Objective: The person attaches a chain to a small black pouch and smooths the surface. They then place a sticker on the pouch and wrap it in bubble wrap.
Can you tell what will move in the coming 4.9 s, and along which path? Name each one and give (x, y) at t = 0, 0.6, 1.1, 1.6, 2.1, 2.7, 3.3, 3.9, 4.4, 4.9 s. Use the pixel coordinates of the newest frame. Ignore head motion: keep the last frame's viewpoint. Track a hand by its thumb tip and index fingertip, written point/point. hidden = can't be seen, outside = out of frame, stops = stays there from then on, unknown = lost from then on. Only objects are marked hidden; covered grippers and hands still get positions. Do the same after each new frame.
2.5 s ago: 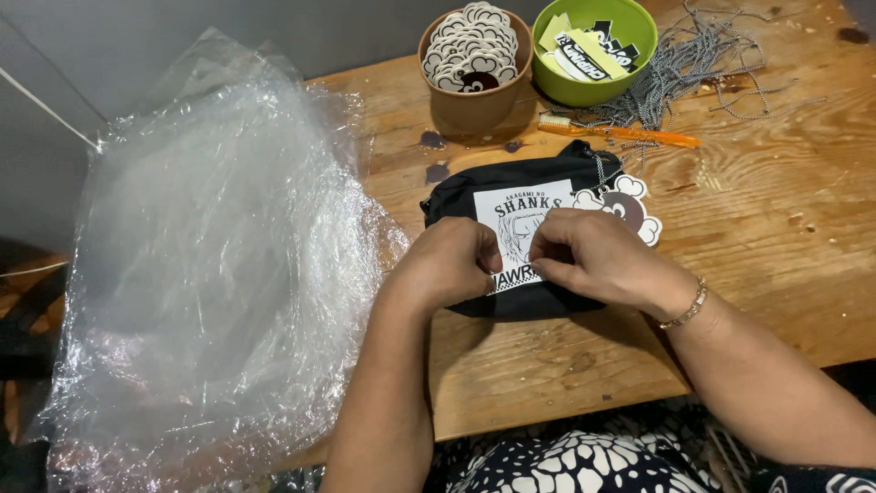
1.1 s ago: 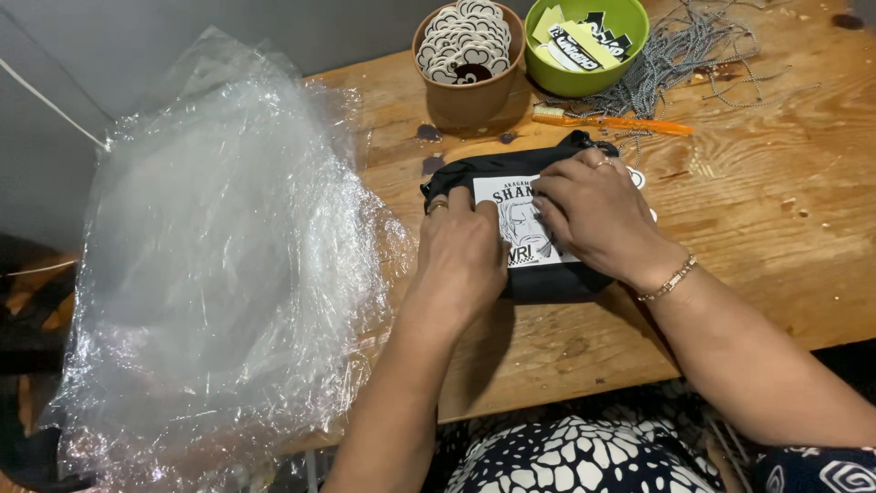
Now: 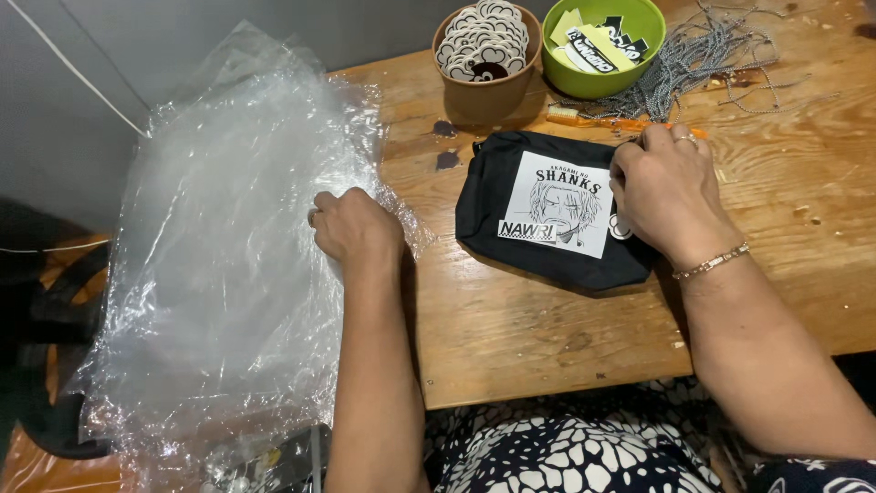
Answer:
black pouch with Shanks print and skull tag: (558, 208) (561, 208) (561, 208) (561, 208) (561, 208) (561, 208) (551, 222) (552, 223) (598, 205) (623, 190)
white NAWRI sticker: (527, 231) (527, 231) (527, 231) (527, 231) (527, 231) (527, 231) (513, 238) (508, 237) (546, 201) (570, 181)
clear plastic bag: (253, 240) (275, 212) (351, 211) (369, 229) (377, 236) (384, 232) (388, 229) (388, 228) (391, 220) (390, 247)
left hand: (368, 220)/(365, 212) (390, 222)/(391, 205) (433, 254)/(435, 244) (450, 243)/(456, 241) (461, 217)/(461, 234) (454, 223)/(453, 235) (456, 217)/(454, 227) (453, 215)/(451, 227) (477, 192)/(468, 206) (510, 205)/(499, 216)
right hand: (615, 178)/(624, 177) (605, 182)/(629, 164) (500, 166)/(496, 151) (506, 225)/(496, 227) (498, 260)/(480, 255) (597, 167)/(610, 132) (560, 201)/(586, 155) (576, 190)/(599, 175) (636, 181)/(622, 153) (675, 160)/(662, 127)

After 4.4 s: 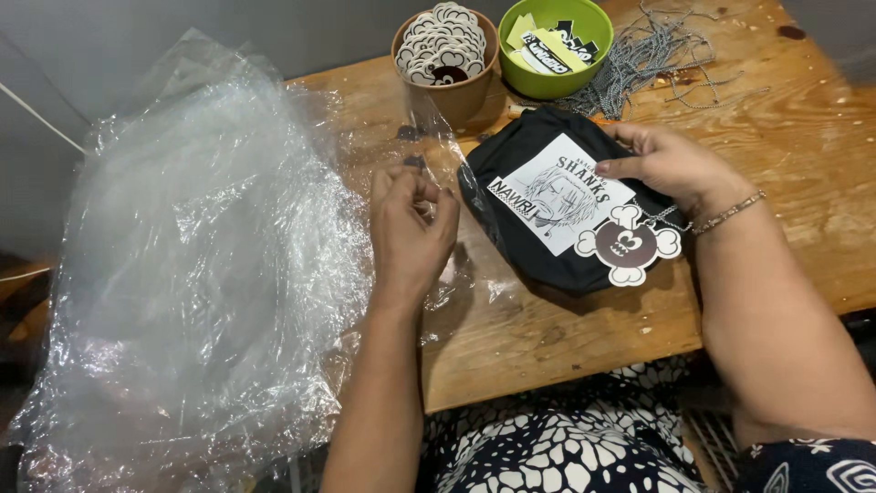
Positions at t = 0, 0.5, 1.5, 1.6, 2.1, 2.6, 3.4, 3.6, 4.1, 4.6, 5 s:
black pouch with Shanks print and skull tag: (561, 200) (584, 183) (587, 211) (578, 215) (518, 195) (483, 204) (431, 215) (431, 214) (434, 227) (456, 233) (465, 230)
white NAWRI sticker: (512, 199) (533, 178) (533, 212) (530, 225) (481, 201) (431, 178) (400, 187) (401, 190) (407, 192) (428, 198) (443, 187)
clear plastic bag: (359, 226) (359, 254) (371, 246) (373, 243) (357, 233) (363, 235) (353, 243) (352, 243) (361, 230) (395, 234) (417, 205)
left hand: (444, 194)/(436, 207) (477, 205)/(467, 216) (480, 194)/(477, 202) (493, 196)/(489, 202) (490, 179)/(471, 169) (479, 181)/(437, 167) (518, 190)/(463, 176) (518, 192)/(468, 173) (526, 240)/(494, 180) (535, 262)/(513, 185) (520, 270)/(514, 234)
right hand: (596, 175)/(581, 149) (630, 153)/(615, 123) (621, 177)/(604, 152) (610, 182)/(593, 156) (555, 174)/(549, 159) (547, 204)/(545, 174) (511, 224)/(501, 198) (515, 230)/(502, 208) (528, 179)/(530, 168) (501, 158)/(499, 165) (534, 174)/(542, 178)

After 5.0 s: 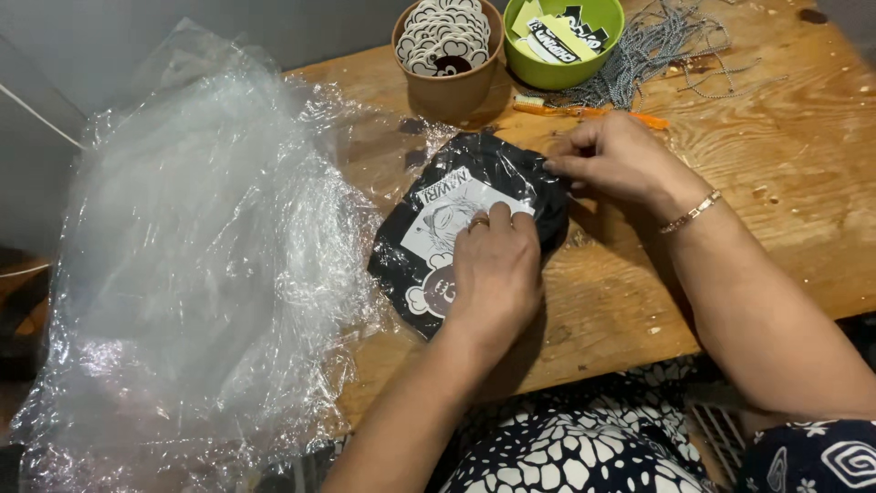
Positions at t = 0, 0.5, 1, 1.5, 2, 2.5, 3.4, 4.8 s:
black pouch with Shanks print and skull tag: (467, 230) (475, 221) (478, 215) (479, 207) stops
white NAWRI sticker: (443, 185) (465, 172) (473, 160) (472, 161) (471, 161) (472, 165) (469, 168) (477, 160)
clear plastic bag: (418, 203) (432, 191) (438, 188) (437, 178) (438, 177) (441, 178) (451, 180) (448, 183)
left hand: (523, 269)/(517, 233) (511, 262)/(525, 246) (546, 264)/(519, 241) (507, 219)/(500, 224) (531, 227)/(515, 229) (535, 231)/(517, 225) (520, 220)/(470, 194) (524, 214)/(473, 184)
right hand: (537, 170)/(546, 174) (583, 179)/(587, 186) (581, 229)/(557, 176) (525, 269)/(523, 252) (492, 249)/(468, 182) (496, 252)/(479, 180) (498, 233)/(480, 166) (488, 221)/(472, 169)

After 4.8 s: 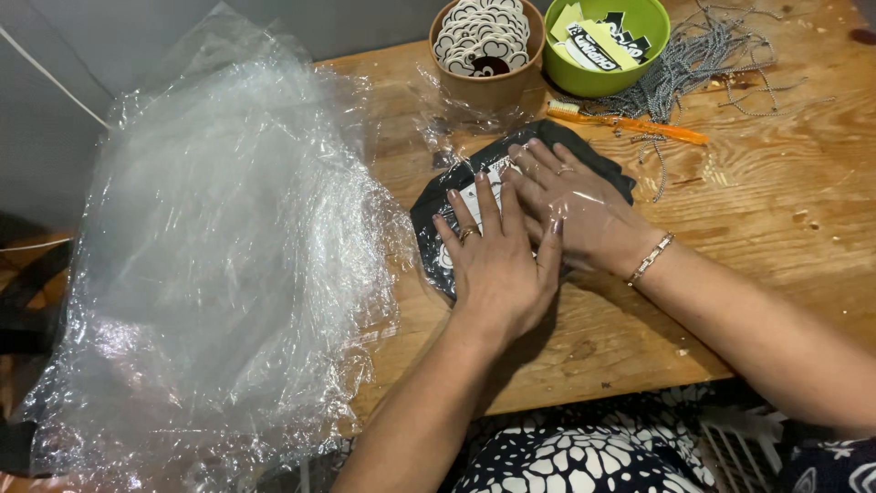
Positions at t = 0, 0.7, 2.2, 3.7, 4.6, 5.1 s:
black pouch with Shanks print and skull tag: (515, 207) (516, 208) (515, 207) (529, 214) (499, 212) (492, 225)
white NAWRI sticker: (509, 163) (519, 153) (523, 144) (545, 152) (496, 139) (505, 156)
clear plastic bag: (479, 185) (480, 184) (483, 186) (482, 182) (456, 179) (444, 195)
left hand: (561, 223)/(506, 188) (564, 222)/(506, 192) (568, 221)/(510, 191) (549, 219)/(496, 182) (563, 253)/(547, 175) (568, 261)/(559, 185)
right hand: (516, 226)/(503, 171) (514, 229)/(510, 178) (517, 236)/(520, 171) (560, 273)/(555, 251) (594, 193)/(573, 145) (610, 223)/(598, 187)

